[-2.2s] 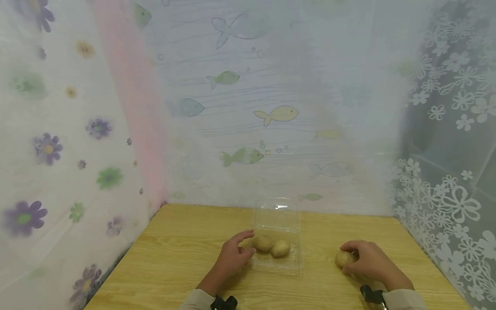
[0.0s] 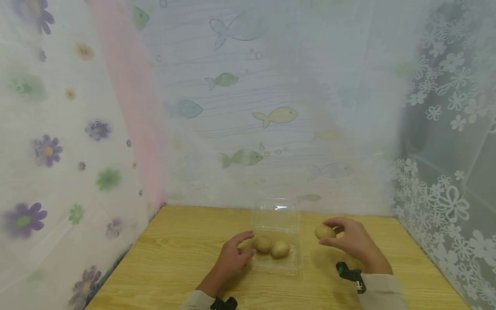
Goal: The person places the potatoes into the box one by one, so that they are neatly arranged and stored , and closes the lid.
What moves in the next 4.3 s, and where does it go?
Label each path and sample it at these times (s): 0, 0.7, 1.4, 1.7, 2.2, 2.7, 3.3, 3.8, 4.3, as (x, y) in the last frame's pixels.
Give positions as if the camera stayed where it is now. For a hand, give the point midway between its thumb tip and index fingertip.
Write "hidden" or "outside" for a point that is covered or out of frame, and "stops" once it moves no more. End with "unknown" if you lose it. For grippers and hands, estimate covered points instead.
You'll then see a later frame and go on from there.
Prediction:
small yellow potato: (325, 232) (307, 233) (292, 237) (285, 241) (278, 245) (271, 249) (267, 253) (265, 255) (264, 258)
right hand: (318, 231) (302, 232) (287, 236) (278, 240) (271, 244) (266, 248) (261, 251) stops

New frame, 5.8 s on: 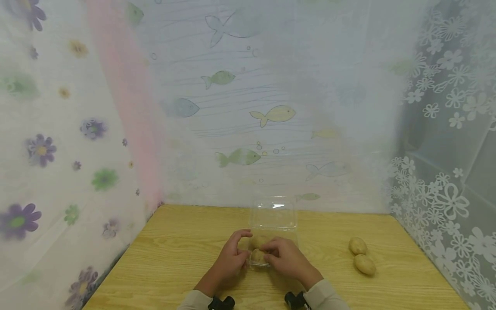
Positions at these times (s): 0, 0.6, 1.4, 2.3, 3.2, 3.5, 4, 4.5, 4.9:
right hand: (259, 252) (259, 253) (258, 253) (266, 247) (309, 231) (324, 228) (348, 229) (358, 233) (359, 240)

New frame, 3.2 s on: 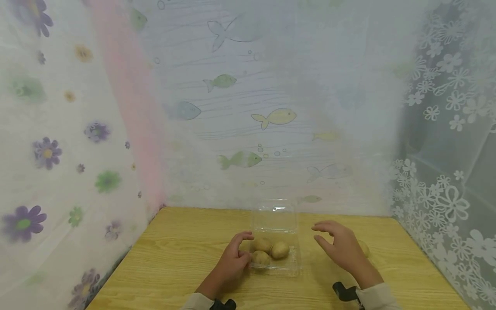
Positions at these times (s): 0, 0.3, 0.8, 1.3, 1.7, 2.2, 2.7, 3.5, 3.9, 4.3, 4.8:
right hand: (310, 233) (326, 230) (349, 231) (360, 236) (361, 242) (360, 245) (358, 245) (356, 243) (356, 242) (359, 237) (360, 233)

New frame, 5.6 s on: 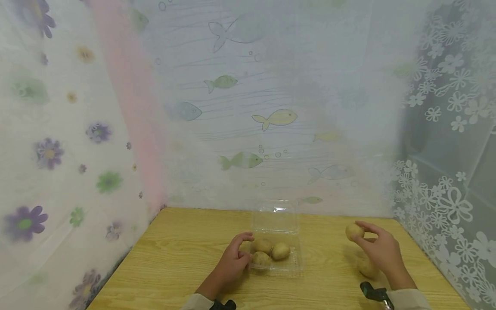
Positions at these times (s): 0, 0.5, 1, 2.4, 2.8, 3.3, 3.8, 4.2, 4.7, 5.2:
small yellow potato: (354, 232) (350, 231) (342, 231) (311, 234) (299, 240) (295, 248) (294, 249) (293, 251) stops
right hand: (349, 227) (343, 228) (336, 229) (306, 232) (295, 239) (290, 248) (289, 248) (289, 251) stops

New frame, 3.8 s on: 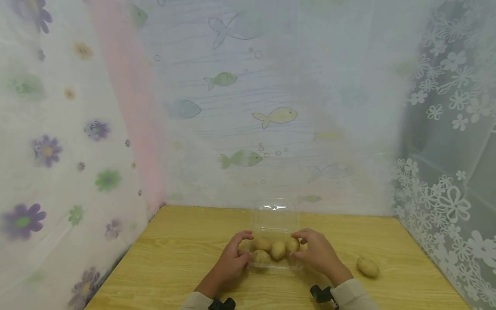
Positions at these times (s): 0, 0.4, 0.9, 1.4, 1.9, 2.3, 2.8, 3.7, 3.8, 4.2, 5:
right hand: (288, 245) (287, 248) (289, 250) (289, 249) (289, 250) (289, 250) (291, 246) (302, 243) (306, 243) (324, 244) (363, 240)

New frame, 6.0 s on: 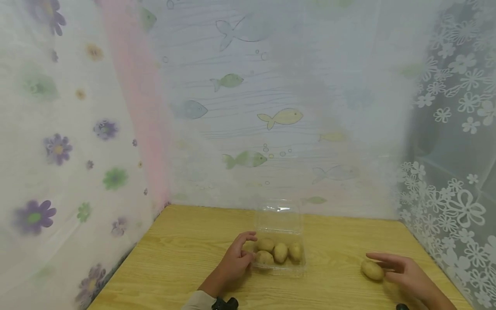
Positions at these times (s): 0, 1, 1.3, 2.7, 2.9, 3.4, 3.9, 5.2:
oval yellow potato: (372, 270) (371, 271) (370, 271) (375, 273) (375, 273) (377, 270) (367, 255) (341, 234)
right hand: (373, 263) (368, 265) (366, 265) (371, 268) (371, 269) (373, 265) (362, 251) (336, 233)

